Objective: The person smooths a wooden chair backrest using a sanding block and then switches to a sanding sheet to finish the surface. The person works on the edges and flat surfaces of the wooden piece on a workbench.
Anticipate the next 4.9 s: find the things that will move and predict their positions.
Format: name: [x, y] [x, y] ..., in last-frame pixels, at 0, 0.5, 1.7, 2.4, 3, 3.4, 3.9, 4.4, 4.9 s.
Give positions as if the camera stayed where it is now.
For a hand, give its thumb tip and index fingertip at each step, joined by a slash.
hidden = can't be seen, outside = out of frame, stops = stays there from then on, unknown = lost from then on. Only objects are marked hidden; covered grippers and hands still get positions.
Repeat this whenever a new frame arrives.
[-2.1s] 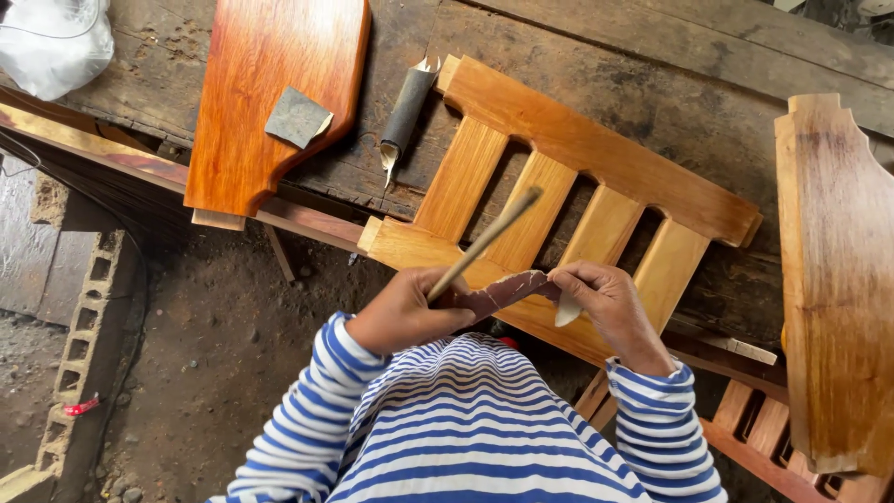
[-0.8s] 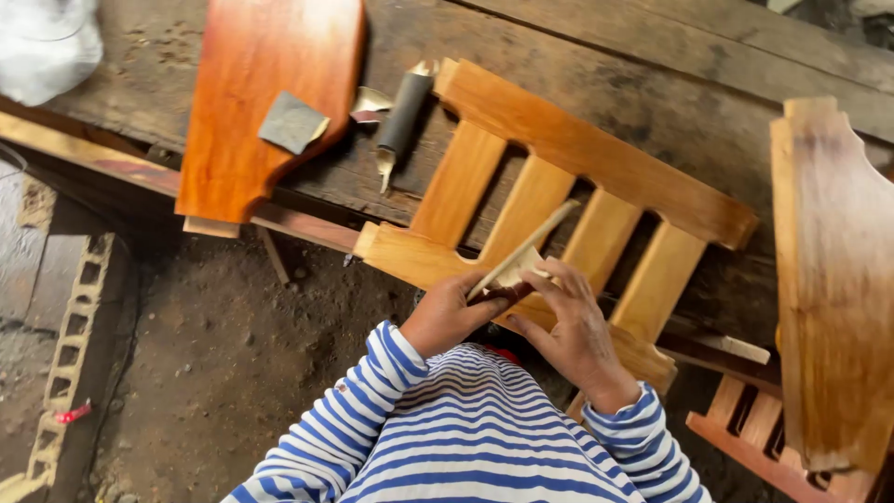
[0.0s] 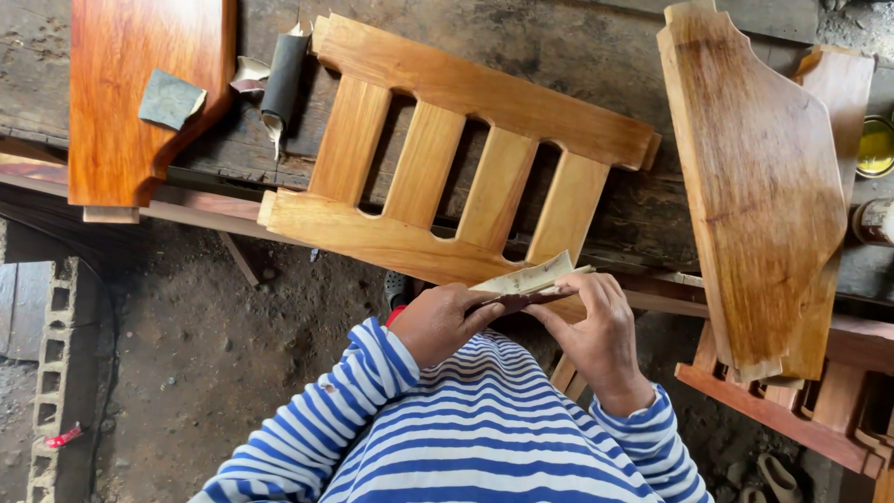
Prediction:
thin wooden sanding stick: [510, 289] [511, 353] [461, 343] [462, 347] [459, 321] [463, 304] [467, 307] [470, 319] [473, 327]
maroon sandpaper sheet: [528, 285] [538, 340] [494, 339] [493, 337] [491, 308] [500, 285] [497, 299] [492, 315] [497, 326]
left hand: [506, 304]/[508, 296] [525, 366]/[524, 355] [471, 359]/[474, 350] [474, 363]/[478, 343] [475, 338]/[475, 312] [485, 320]/[486, 292] [486, 318]/[478, 309] [483, 314]/[472, 327] [475, 331]/[466, 321]
right hand: [527, 306]/[561, 284] [540, 364]/[537, 351] [514, 352]/[505, 339] [509, 362]/[499, 344] [509, 327]/[500, 311] [495, 316]/[487, 291] [492, 317]/[493, 310] [493, 339]/[501, 324] [488, 336]/[499, 334]

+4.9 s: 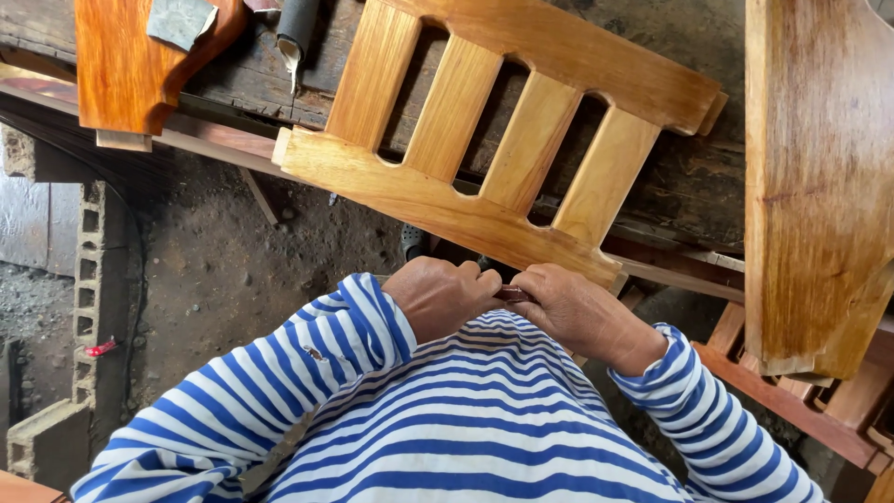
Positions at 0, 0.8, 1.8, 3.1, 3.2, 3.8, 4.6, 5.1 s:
slatted wooden chair backrest: [496, 123] [496, 123] [496, 123] [496, 123] [496, 123] [503, 126] [502, 130] [501, 147]
thin wooden sanding stick: [489, 293] [474, 294] [464, 299] [448, 299] [447, 294] [372, 242] [364, 198] [417, 258]
maroon sandpaper sheet: [514, 295] [502, 292] [497, 289] [488, 292] [482, 289] [403, 213] [375, 162] [451, 223]
left hand: [490, 299]/[483, 286] [487, 277]/[459, 303] [477, 297]/[455, 308] [473, 300]/[485, 283] [468, 295]/[481, 277] [372, 255]/[378, 223] [366, 207]/[359, 183] [422, 264]/[423, 235]
right hand: [504, 305]/[516, 303] [492, 318]/[517, 289] [499, 286]/[524, 281] [491, 304]/[501, 301] [491, 303]/[496, 294] [555, 44]/[588, 10] [524, 69]/[574, 25] [522, 77]/[571, 31]

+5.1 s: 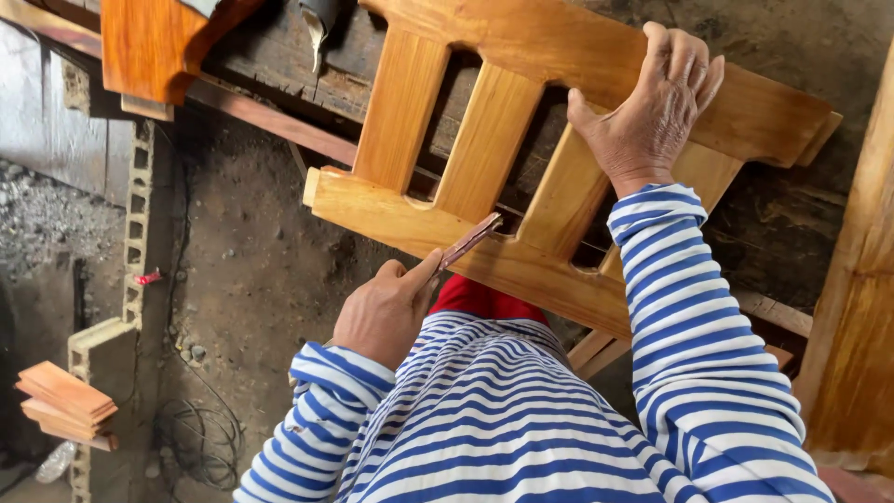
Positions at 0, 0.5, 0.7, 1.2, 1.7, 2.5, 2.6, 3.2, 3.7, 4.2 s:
slatted wooden chair backrest: [538, 161] [538, 161] [538, 161] [533, 154] [534, 157] [542, 153] [541, 154] [541, 170] [543, 171] [540, 185]
thin wooden sanding stick: [426, 275] [425, 273] [435, 271] [454, 280] [437, 267] [451, 283] [446, 295] [441, 305] [454, 293] [458, 285]
maroon sandpaper sheet: [468, 242] [475, 243] [486, 234] [502, 231] [498, 226] [504, 233] [505, 241] [504, 251] [509, 247] [517, 264]
left hand: [430, 283]/[436, 250] [425, 284]/[446, 249] [442, 277]/[455, 245] [474, 264]/[468, 263] [479, 244]/[466, 256] [480, 261]/[476, 264] [482, 271]/[473, 280] [473, 279]/[464, 278] [490, 274]/[481, 275] [493, 268]/[487, 279]
right hand: [574, 85]/[645, 35] [573, 87]/[643, 36] [573, 88]/[645, 38] [572, 85]/[665, 22] [576, 86]/[651, 37] [577, 84]/[657, 33] [577, 85]/[655, 33] [565, 103]/[618, 43] [563, 103]/[613, 45] [550, 128]/[593, 59]

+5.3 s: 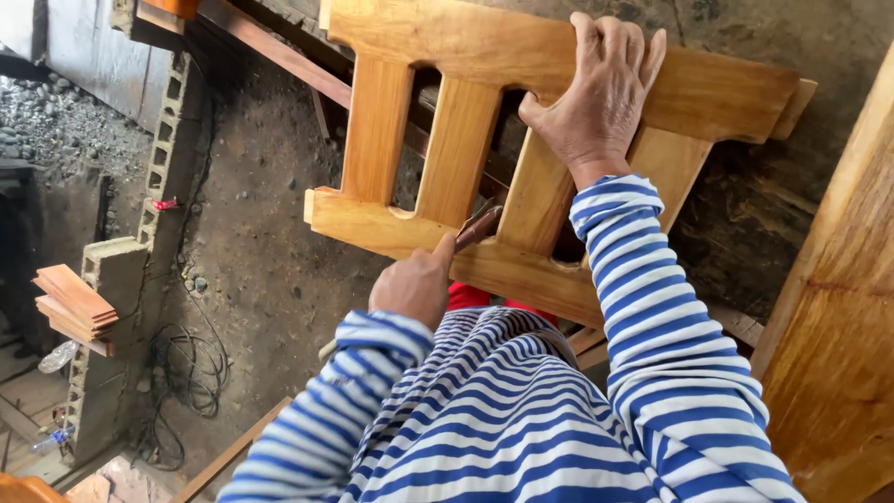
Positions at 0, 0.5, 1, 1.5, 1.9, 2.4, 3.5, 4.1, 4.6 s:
thin wooden sanding stick: [426, 270] [437, 290] [452, 295] [437, 292] [443, 288] [423, 279] [327, 270] [353, 254] [334, 239]
maroon sandpaper sheet: [476, 228] [473, 246] [478, 250] [471, 244] [477, 237] [468, 235] [370, 216] [401, 211] [394, 209]
left hand: [438, 265]/[445, 251] [448, 289]/[450, 267] [463, 298]/[459, 275] [441, 292]/[446, 264] [448, 281]/[454, 254] [423, 280]/[438, 247] [338, 262]/[337, 246] [376, 239]/[378, 239] [352, 233]/[383, 217]

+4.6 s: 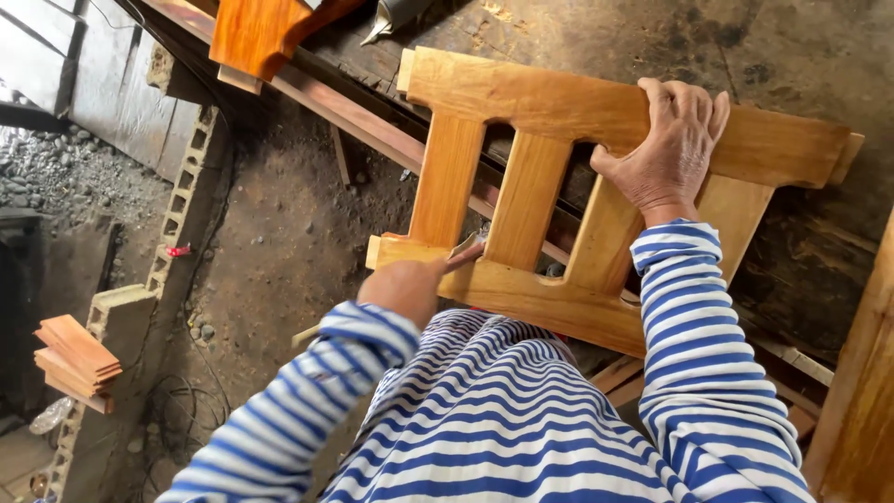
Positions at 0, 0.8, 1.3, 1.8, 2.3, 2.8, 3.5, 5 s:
slatted wooden chair backrest: [584, 203] [578, 207] [574, 205] [575, 210] [575, 212] [581, 215] [590, 215] [563, 220]
thin wooden sanding stick: [408, 284] [483, 287] [482, 302] [516, 340] [551, 329] [557, 334] [562, 343] [444, 310]
maroon sandpaper sheet: [465, 253] [553, 264] [536, 273] [580, 316] [611, 308] [609, 307] [618, 311] [481, 274]
left hand: [427, 277]/[453, 261] [504, 290]/[520, 259] [500, 300]/[510, 275] [524, 346]/[548, 310] [586, 319]/[575, 325] [590, 323]/[581, 326] [584, 338]/[591, 311] [456, 317]/[467, 275]
right hand: [597, 145]/[639, 89] [658, 133]/[676, 87] [637, 183]/[701, 90] [650, 162]/[700, 99] [644, 162]/[703, 105] [643, 162]/[704, 104] [656, 163]/[718, 104] [674, 190]/[700, 132]

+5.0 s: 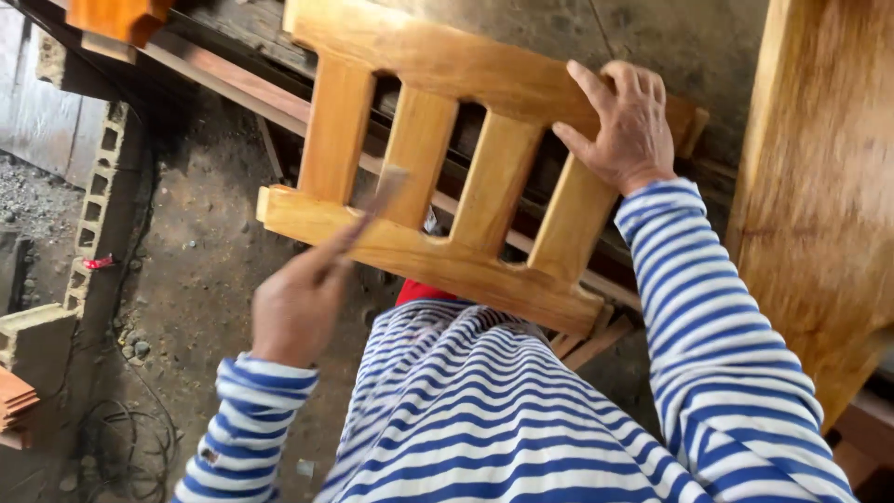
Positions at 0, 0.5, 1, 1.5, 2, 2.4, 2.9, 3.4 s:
slatted wooden chair backrest: [461, 168] [471, 165] [479, 164] [483, 169] [474, 176] [471, 181] [469, 164] [450, 117]
thin wooden sanding stick: [328, 256] [297, 241] [294, 215] [287, 212] [279, 227] [271, 234] [251, 226] [236, 182]
maroon sandpaper sheet: [366, 217] [259, 200] [274, 170] [274, 168] [265, 185] [255, 190] [238, 171] [236, 127]
left hand: [344, 263]/[350, 218] [279, 220]/[269, 210] [287, 199]/[290, 193] [281, 200]/[285, 195] [274, 217]/[278, 212] [262, 224]/[278, 218] [248, 225]/[263, 215] [232, 206]/[246, 175]
right hand: [560, 128]/[574, 65] [559, 135]/[580, 62] [457, 182]/[463, 130] [419, 254]/[440, 230] [468, 285]/[474, 277] [500, 314]/[494, 298] [531, 288]/[554, 284] [642, 175]/[681, 185]

